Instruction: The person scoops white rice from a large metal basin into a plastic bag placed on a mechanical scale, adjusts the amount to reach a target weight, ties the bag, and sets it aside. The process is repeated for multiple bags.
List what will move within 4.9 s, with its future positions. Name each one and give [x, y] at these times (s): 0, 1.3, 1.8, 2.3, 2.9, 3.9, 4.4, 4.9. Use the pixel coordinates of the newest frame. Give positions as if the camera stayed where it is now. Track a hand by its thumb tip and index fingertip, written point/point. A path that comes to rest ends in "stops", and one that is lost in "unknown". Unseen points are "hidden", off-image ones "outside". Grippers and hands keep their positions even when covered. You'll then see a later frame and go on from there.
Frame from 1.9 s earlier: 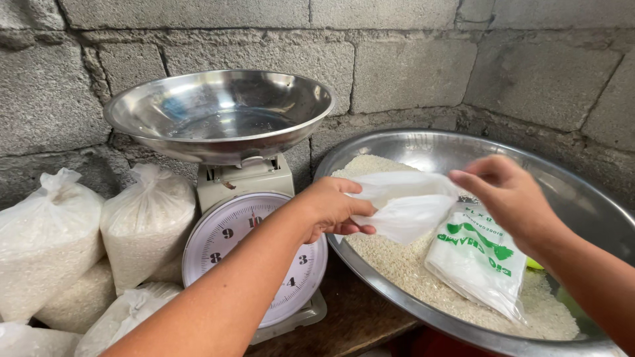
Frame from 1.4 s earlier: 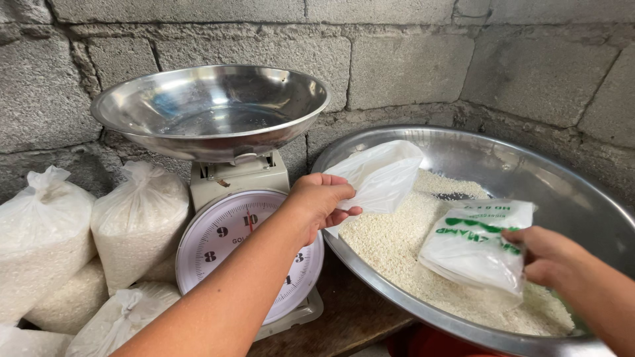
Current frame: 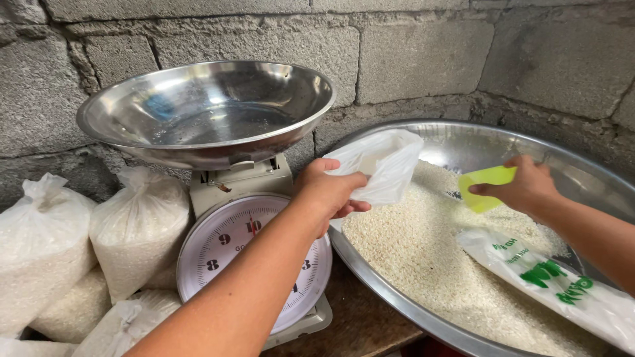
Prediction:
translucent white plastic bag: [377, 167] [370, 154] [390, 149] [469, 20] [253, 71] [248, 109] stops
yellow-green plastic cup: [486, 188] [424, 191] [447, 167] [482, 120] outside outside outside [463, 196]
left hand: [365, 180]/[335, 165] [357, 174]/[326, 157] [378, 169]/[351, 147] [442, 36]/[411, 51] [237, 55]/[215, 25] [234, 71]/[237, 70] [235, 73]/[206, 54] [229, 77]/[206, 67]
right hand: [471, 194]/[512, 168] [435, 174]/[439, 185] [470, 148]/[451, 173] [503, 94]/[482, 126] outside/[374, 15] [243, 67]/outside outside/[346, 2] [444, 207]/[480, 178]

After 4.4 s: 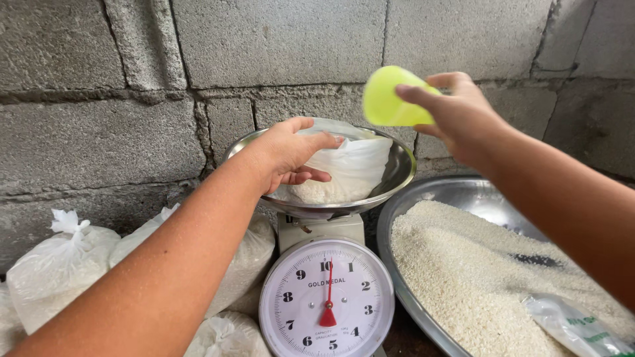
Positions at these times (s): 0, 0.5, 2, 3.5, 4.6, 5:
yellow-green plastic cup: [397, 97] [527, 260] [486, 240] [384, 90] [375, 99] [487, 217]
left hand: [339, 142]/[309, 121] [333, 144]/[309, 131] [330, 141]/[310, 139] [325, 136]/[326, 140] [327, 134]/[330, 133] [325, 143]/[328, 141]
right hand: [399, 89]/[429, 88] [504, 267]/[545, 241] [505, 231]/[500, 245] [396, 68]/[417, 79] [369, 103]/[395, 80] [480, 210]/[503, 210]

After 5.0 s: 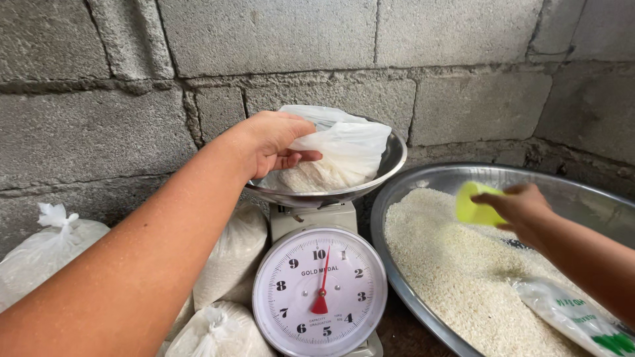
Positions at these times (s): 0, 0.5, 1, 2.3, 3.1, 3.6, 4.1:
yellow-green plastic cup: [481, 204] [510, 254] [460, 256] [447, 120] [327, 64] [480, 212] [488, 251]
left hand: [314, 132]/[317, 131] [318, 136]/[320, 138] [317, 137]/[320, 138] [315, 127]/[314, 127] [314, 114]/[317, 120] [312, 114]/[317, 115] [310, 120]/[319, 119]
right hand: [475, 197]/[498, 196] [489, 252]/[523, 230] [442, 245]/[459, 247] [462, 104]/[457, 113] [337, 112]/[345, 58] [477, 197]/[499, 210] [440, 130]/[444, 142]

